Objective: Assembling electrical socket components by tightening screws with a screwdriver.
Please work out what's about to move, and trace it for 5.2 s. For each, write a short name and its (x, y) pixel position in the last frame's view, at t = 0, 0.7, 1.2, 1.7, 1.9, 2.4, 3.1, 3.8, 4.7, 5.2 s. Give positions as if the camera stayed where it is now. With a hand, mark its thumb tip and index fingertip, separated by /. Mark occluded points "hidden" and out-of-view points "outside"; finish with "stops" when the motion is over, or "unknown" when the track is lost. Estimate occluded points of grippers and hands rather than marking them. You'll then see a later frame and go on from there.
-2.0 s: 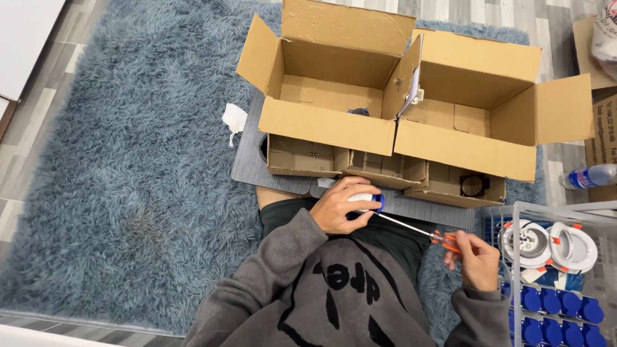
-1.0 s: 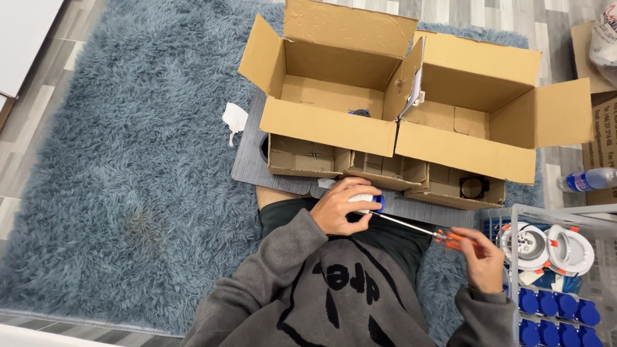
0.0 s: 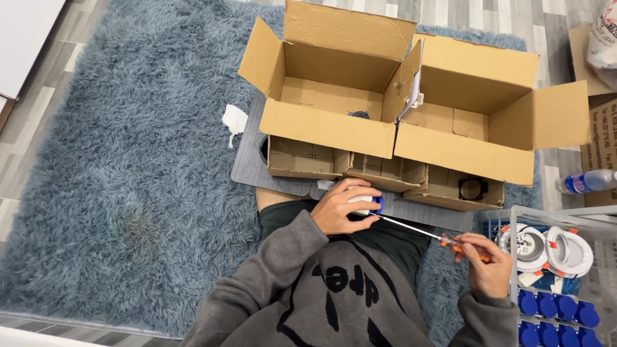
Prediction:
left hand: (373, 216)/(377, 208) (377, 215)/(377, 208) (327, 158)/(313, 159) (370, 228)/(364, 222) (369, 222)/(364, 207) (367, 217)/(363, 194) (362, 216)/(364, 190) (356, 216)/(369, 203) (363, 216)/(367, 206) (364, 213)/(367, 204)

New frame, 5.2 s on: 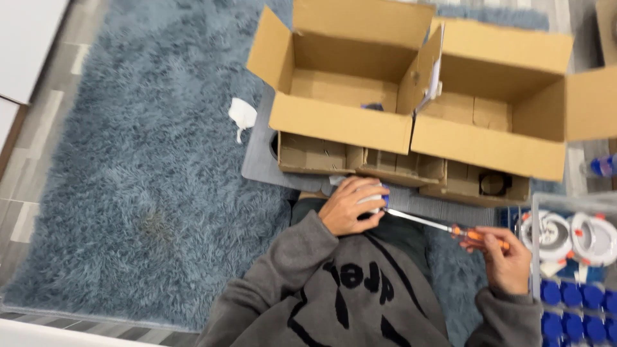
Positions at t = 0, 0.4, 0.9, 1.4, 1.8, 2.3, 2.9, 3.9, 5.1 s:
right hand: (488, 237)/(481, 231) (487, 239)/(482, 234) (486, 229)/(475, 228) (470, 245)/(473, 233) (478, 231)/(465, 234) (478, 233)/(464, 224) (468, 243)/(470, 221) (473, 237)/(475, 227) (469, 232)/(468, 227)

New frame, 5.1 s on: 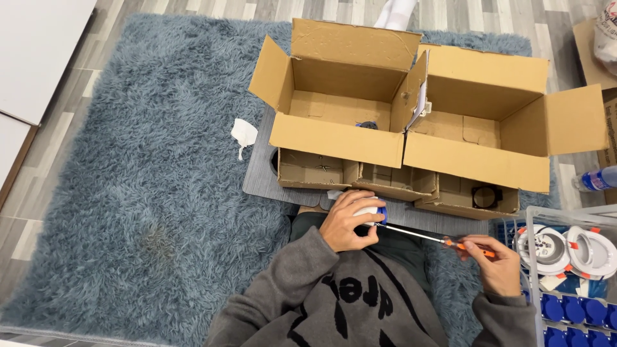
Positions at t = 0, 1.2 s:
right hand: (468, 246)/(466, 241) (477, 255)/(475, 247)

